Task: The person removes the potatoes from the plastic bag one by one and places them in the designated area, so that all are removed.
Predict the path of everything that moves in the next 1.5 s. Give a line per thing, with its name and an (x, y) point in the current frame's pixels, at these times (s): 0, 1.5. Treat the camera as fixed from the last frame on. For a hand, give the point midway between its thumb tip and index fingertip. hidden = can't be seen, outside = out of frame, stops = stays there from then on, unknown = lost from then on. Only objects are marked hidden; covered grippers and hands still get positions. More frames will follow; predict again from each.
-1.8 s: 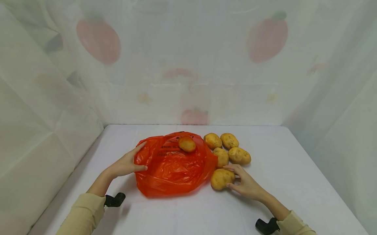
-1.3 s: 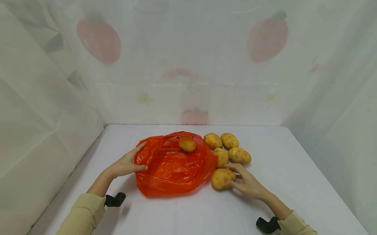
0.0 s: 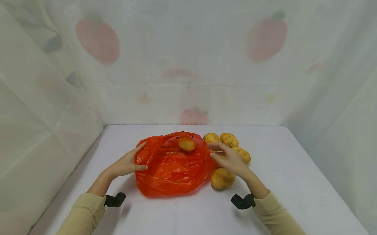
right hand: (206, 151) (182, 137)

